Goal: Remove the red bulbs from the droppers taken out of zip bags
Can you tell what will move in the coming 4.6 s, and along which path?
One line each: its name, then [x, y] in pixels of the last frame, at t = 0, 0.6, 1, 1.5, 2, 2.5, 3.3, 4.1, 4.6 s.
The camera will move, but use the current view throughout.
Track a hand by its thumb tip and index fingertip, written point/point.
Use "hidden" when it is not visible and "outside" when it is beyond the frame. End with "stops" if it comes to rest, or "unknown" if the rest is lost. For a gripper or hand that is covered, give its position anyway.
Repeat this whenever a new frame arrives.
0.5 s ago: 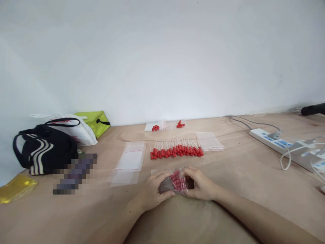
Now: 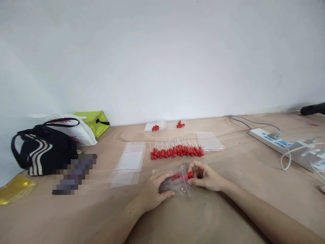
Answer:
bunch of red-bulb droppers: [187, 176] [210, 155] [200, 145] [201, 150] stops
bunch of red-bulb droppers: [175, 178] [176, 176] [176, 176] [176, 177] [176, 176] [180, 180] [204, 145] [173, 150] [174, 151]
left hand: [174, 195]/[175, 176] [174, 194]/[176, 177] [174, 195]/[174, 177] [174, 194]/[174, 177] [172, 192]/[174, 174] [174, 193]/[178, 174] [175, 195]/[175, 172] [162, 175]/[162, 170] [161, 178]/[163, 180]
right hand: [188, 183]/[190, 176] [213, 155]/[215, 152] [202, 146]/[201, 145] [196, 154]/[200, 146] [187, 180]/[185, 176] [184, 188]/[185, 179] [212, 143]/[209, 140] [171, 157]/[167, 152] [190, 190]/[181, 184]

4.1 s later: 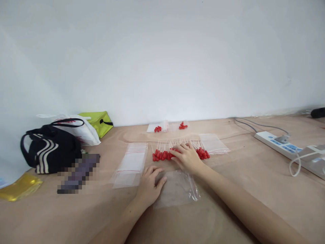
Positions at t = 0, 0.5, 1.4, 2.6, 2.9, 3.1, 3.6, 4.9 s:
clear zip bag: [177, 189] [174, 190] [127, 161] [127, 164] stops
red dropper bulb: hidden [155, 158] [155, 158] [159, 155] [166, 172] [172, 173] [173, 174] [174, 176]
clear glass dropper tube: hidden hidden hidden [167, 142] [178, 172] [181, 173] [180, 174] [182, 176]
left hand: [164, 177]/[165, 171] [163, 180]/[166, 182] [150, 166]/[149, 155] [161, 155]/[160, 153] [163, 173]/[165, 171] [168, 174]/[170, 173] [175, 175]/[178, 170] [171, 175]/[174, 181]
right hand: [173, 159]/[170, 154] [192, 194]/[184, 187] [191, 192]/[183, 179] [191, 188]/[184, 168] [190, 181]/[189, 159] [183, 179]/[178, 169] [181, 176]/[179, 174] [184, 175]/[181, 178]

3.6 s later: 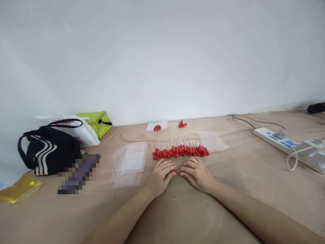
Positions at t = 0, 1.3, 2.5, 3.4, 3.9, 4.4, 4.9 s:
red dropper bulb: [174, 171] [175, 173] [151, 167] stops
clear glass dropper tube: [180, 171] [182, 173] [179, 162] [182, 167] stops
red dropper bulb: hidden [154, 156] [154, 156] [155, 155] [164, 161] [173, 172] [174, 174]
clear glass dropper tube: hidden hidden hidden [157, 145] [171, 152] [182, 172] [181, 174]
left hand: [175, 173]/[178, 168] [172, 173]/[174, 179] [156, 165]/[154, 166] [156, 151]/[154, 154] [160, 163]/[160, 165] [169, 172]/[169, 173] [174, 175]/[177, 174]
right hand: [181, 174]/[179, 172] [184, 173]/[182, 175] [182, 170]/[180, 166] [179, 178]/[176, 173] [183, 168]/[181, 164] [183, 174]/[180, 168] [184, 174]/[182, 175]

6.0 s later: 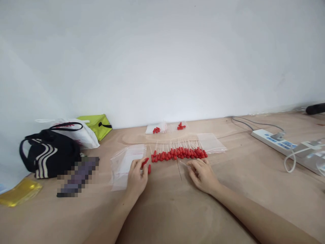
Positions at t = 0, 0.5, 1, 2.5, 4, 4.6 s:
clear glass dropper tube: [184, 165] [177, 168] [175, 171] stops
red dropper bulb: [153, 159] [153, 159] [153, 157] [173, 179] [159, 176] [151, 169]
clear glass dropper tube: hidden hidden [157, 146] [180, 179] [188, 172] [182, 165]
left hand: [145, 164]/[147, 158] [148, 165]/[146, 166] [154, 157]/[151, 162] [173, 180]/[174, 181] [159, 176]/[162, 176] [154, 169]/[154, 169]
right hand: [191, 169]/[187, 168] [183, 170]/[181, 169] [179, 174]/[180, 170] [184, 179]/[181, 179] [192, 174]/[189, 174] [188, 168]/[186, 170]

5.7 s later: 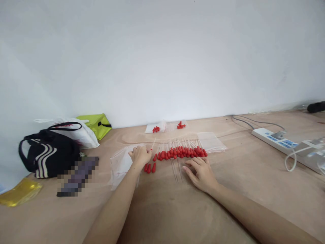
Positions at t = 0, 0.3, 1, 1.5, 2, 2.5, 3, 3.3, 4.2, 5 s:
red dropper bulb: [150, 151] [158, 162] [173, 176] [173, 179] [173, 181] [148, 167] [146, 165] [147, 164] [147, 168] [147, 168]
clear glass dropper tube: [154, 142] [173, 157] [181, 176] [181, 178] [181, 180] [185, 166] [180, 164] [177, 168] [177, 172] [177, 172]
red dropper bulb: [155, 157] [155, 157] [155, 157] [155, 157] [155, 157] [155, 157] [155, 157] [155, 157] [151, 147] [172, 174]
clear glass dropper tube: hidden hidden hidden hidden hidden [157, 148] [157, 148] [157, 148] [154, 139] [181, 174]
left hand: [150, 149]/[148, 154] [159, 163]/[158, 165] [172, 176]/[172, 177] [175, 178]/[175, 178] [173, 178]/[173, 182] [145, 170]/[149, 163] [150, 164]/[149, 163] [151, 160]/[150, 160] [150, 150]/[149, 153] [170, 175]/[170, 175]
right hand: [186, 167]/[185, 166] [192, 174]/[192, 156] [185, 175]/[183, 175] [185, 177]/[184, 179] [185, 178]/[184, 180] [193, 168]/[188, 166] [184, 164]/[181, 165] [176, 175]/[178, 169] [181, 167]/[180, 164] [184, 175]/[180, 173]

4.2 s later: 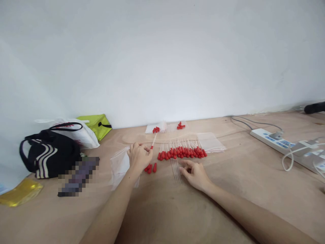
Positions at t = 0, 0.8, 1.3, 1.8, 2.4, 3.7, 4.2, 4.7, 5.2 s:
red dropper bulb: [151, 148] [172, 174] [174, 176] [174, 179] [153, 162] hidden hidden [146, 164] [146, 164]
clear glass dropper tube: [154, 139] [181, 174] [180, 176] [181, 179] [185, 166] [180, 169] stops
red dropper bulb: [159, 157] [159, 157] [159, 157] [159, 157] [159, 157] [159, 157] [154, 150] [174, 170] [174, 173]
clear glass dropper tube: hidden hidden hidden hidden [161, 148] [161, 148] [157, 142] [182, 170] [181, 173]
left hand: [150, 150]/[149, 153] [170, 175]/[170, 175] [173, 177]/[175, 176] [173, 180]/[175, 182] [151, 166]/[155, 160] [155, 157]/[153, 159] [153, 151]/[152, 155] [171, 170]/[172, 171] [175, 173]/[176, 172]
right hand: [181, 167]/[179, 164] [184, 175]/[180, 173] [182, 179]/[180, 175] [185, 179]/[184, 179] [190, 170]/[186, 167] [182, 169]/[181, 168] [185, 164]/[184, 166] [183, 171]/[181, 163] [182, 173]/[180, 173]

